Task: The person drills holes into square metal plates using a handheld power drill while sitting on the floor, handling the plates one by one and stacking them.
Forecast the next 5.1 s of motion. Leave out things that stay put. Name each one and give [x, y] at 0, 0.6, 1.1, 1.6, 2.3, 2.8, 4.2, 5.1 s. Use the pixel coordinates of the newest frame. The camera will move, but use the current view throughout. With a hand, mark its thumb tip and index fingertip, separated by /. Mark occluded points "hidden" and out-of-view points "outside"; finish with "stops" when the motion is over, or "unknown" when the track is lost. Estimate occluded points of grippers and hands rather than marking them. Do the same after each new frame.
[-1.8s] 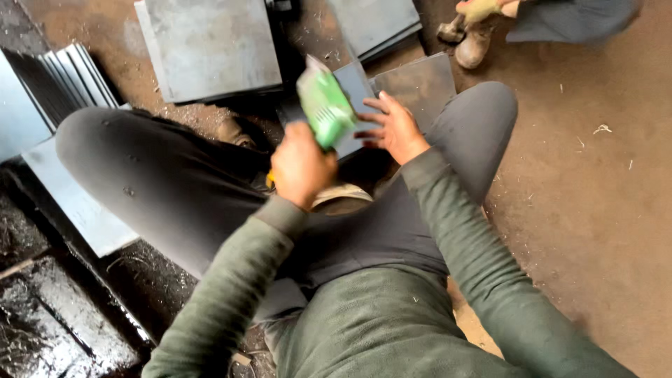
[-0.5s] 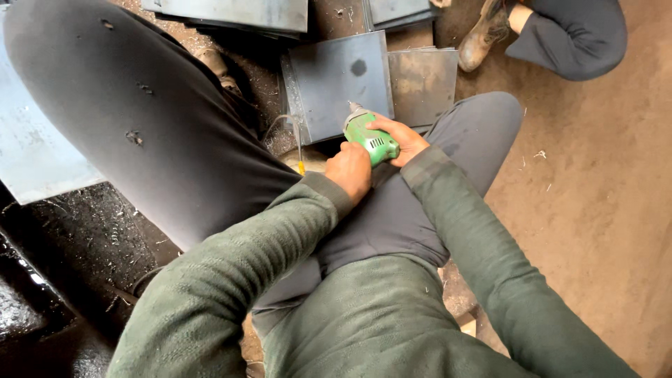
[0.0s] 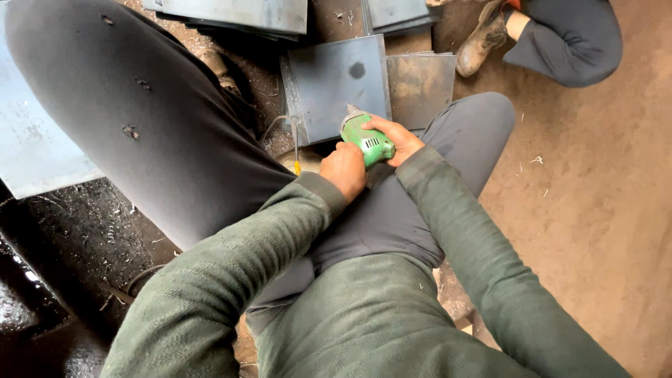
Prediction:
green corded power drill: [364, 138] [365, 138] [365, 136] [363, 135] [341, 127] [336, 111] [352, 111] [351, 111]
left hand: [362, 174]/[350, 158] [363, 174]/[349, 157] [368, 172]/[352, 157] [365, 170]/[356, 162] [356, 137]/[346, 123] [350, 138]/[336, 116] [368, 159]/[348, 119] [370, 161]/[347, 119]
right hand: [362, 125]/[351, 119] [362, 125]/[351, 118] [361, 123]/[350, 115] [369, 112]/[361, 110] [359, 118]/[352, 119] [352, 126]/[346, 116] [361, 130]/[356, 115] [361, 131]/[356, 118]

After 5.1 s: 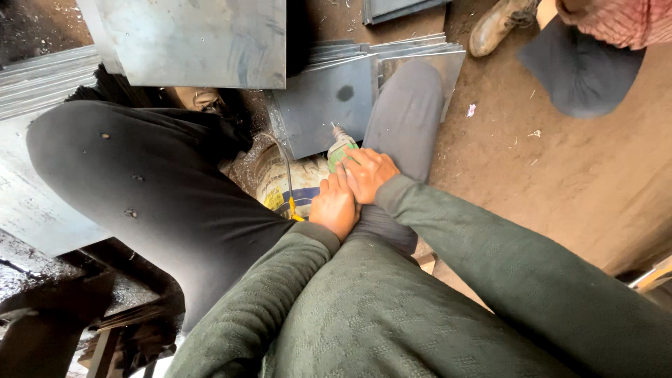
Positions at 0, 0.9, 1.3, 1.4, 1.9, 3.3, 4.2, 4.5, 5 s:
green corded power drill: [340, 153] [343, 157] [357, 153] [353, 153] [349, 146] hidden [360, 112] [360, 111] [353, 107]
left hand: [358, 199]/[337, 161] [367, 186]/[346, 154] [365, 175]/[359, 153] [365, 172]/[357, 152] [358, 172]/[348, 148] [353, 145]/[345, 136] [352, 149]/[345, 130] [347, 148]/[340, 132] [343, 146]/[334, 134]
right hand: [350, 175]/[345, 162] [355, 160]/[353, 155] [368, 148]/[371, 139] [364, 147]/[366, 135] [361, 142]/[358, 128] [361, 124]/[353, 126] [355, 130]/[345, 120] [355, 127]/[345, 120] [358, 123]/[347, 116]

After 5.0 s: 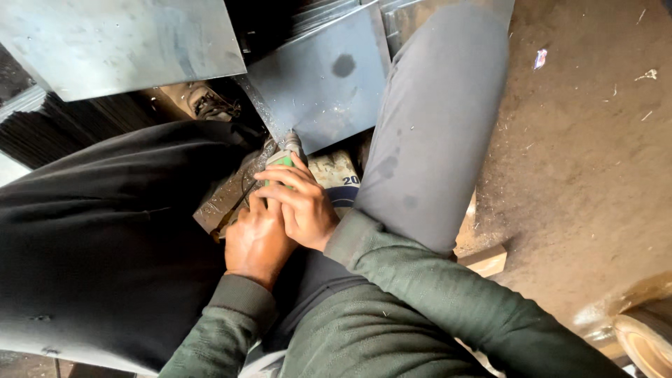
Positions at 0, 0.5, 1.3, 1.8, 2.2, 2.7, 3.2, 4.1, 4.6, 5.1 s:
green corded power drill: [281, 162] [291, 162] [297, 180] [293, 159] [297, 158] [303, 156] [317, 156] [326, 176] [340, 149] [344, 138]
left hand: [283, 211]/[268, 198] [286, 203]/[272, 185] [310, 199]/[277, 174] [305, 172]/[276, 157] [306, 169]/[281, 152] [314, 168]/[284, 156] [341, 183]/[303, 156] [331, 204]/[307, 170] [315, 198]/[295, 178] [327, 191]/[298, 168]
right hand: [281, 195]/[261, 192] [286, 189]/[263, 185] [458, 120]/[432, 103] [458, 123]/[425, 103] [462, 127]/[422, 104] [445, 109]/[417, 100] [340, 137]/[339, 124] [341, 146]/[349, 136] [280, 164]/[298, 186] [294, 151]/[305, 167]

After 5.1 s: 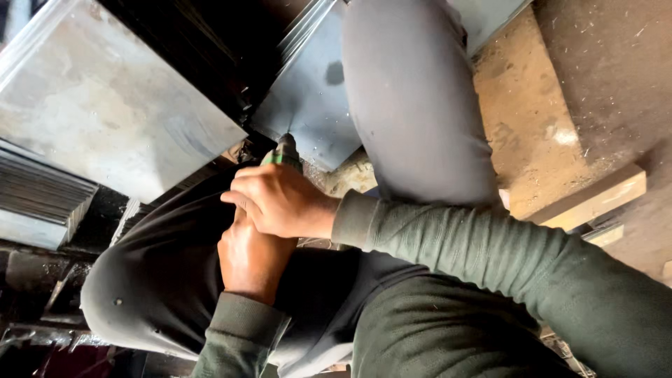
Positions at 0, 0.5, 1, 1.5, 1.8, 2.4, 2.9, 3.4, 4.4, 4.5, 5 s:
green corded power drill: [284, 159] [278, 156] [279, 152] [275, 147] [276, 149] [269, 162] [253, 209] [179, 224] [279, 197] [276, 200] [277, 191]
left hand: [289, 212]/[255, 201] [280, 212]/[253, 204] [279, 208]/[257, 204] [281, 210]/[261, 205] [282, 209]/[257, 200] [282, 206]/[235, 184] [269, 226]/[233, 211] [208, 231]/[170, 218] [340, 240]/[306, 220] [339, 243]/[298, 217] [338, 234]/[301, 219]
right hand: [226, 199]/[249, 204] [225, 194]/[244, 198] [225, 191]/[245, 198] [224, 189]/[240, 192] [227, 187]/[241, 192] [224, 193]/[239, 199] [294, 151]/[278, 155] [320, 159]/[301, 153] [283, 201]/[281, 175] [280, 205]/[276, 179] [284, 189]/[282, 167]

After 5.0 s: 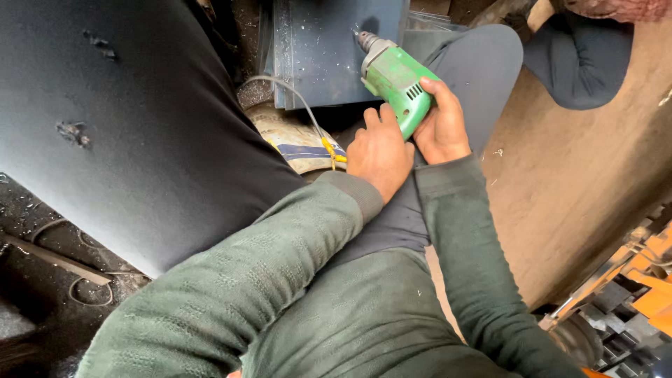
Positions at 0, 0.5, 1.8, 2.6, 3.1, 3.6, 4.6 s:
green corded power drill: [397, 81] [395, 79] [370, 55] [366, 43] [366, 40] [368, 36] [362, 36]
left hand: [408, 147]/[387, 117] [404, 146]/[385, 115] [413, 105]/[379, 105] [413, 95]/[374, 97] [413, 88]/[375, 94] [415, 85]/[377, 90] [411, 83]/[371, 91]
right hand: [428, 80]/[411, 72] [427, 78]/[410, 69] [383, 28]/[390, 33] [386, 20]/[386, 25] [388, 14]/[385, 18] [391, 11]/[388, 14] [381, 18]/[385, 21]

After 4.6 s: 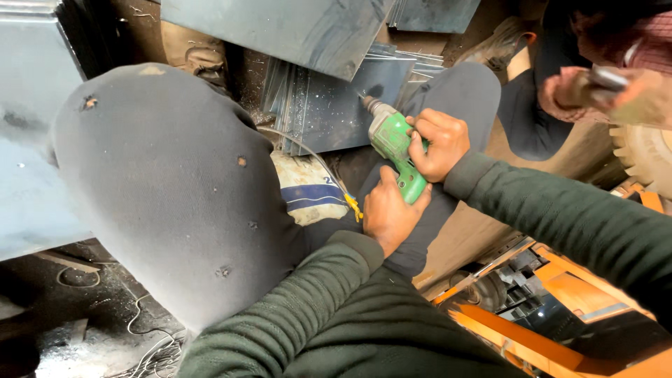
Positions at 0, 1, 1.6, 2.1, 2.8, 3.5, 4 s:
green corded power drill: [394, 141] [395, 148] [439, 179] [448, 210] [478, 269] [497, 60] [529, 97]
square metal plate with a dark spot: [351, 103] [351, 103] [351, 103] [351, 103] [306, 36] [323, 71] [338, 72]
left hand: [430, 186]/[395, 182] [433, 188]/[399, 178] [448, 221]/[421, 201] [454, 234]/[429, 215] [417, 197]/[390, 182] outside outside
right hand: [414, 136]/[417, 138] [415, 135]/[415, 137] [467, 161]/[452, 153] [335, 200]/[329, 186] [364, 82]/[358, 88] [353, 102]/[343, 109] [370, 98]/[363, 88]

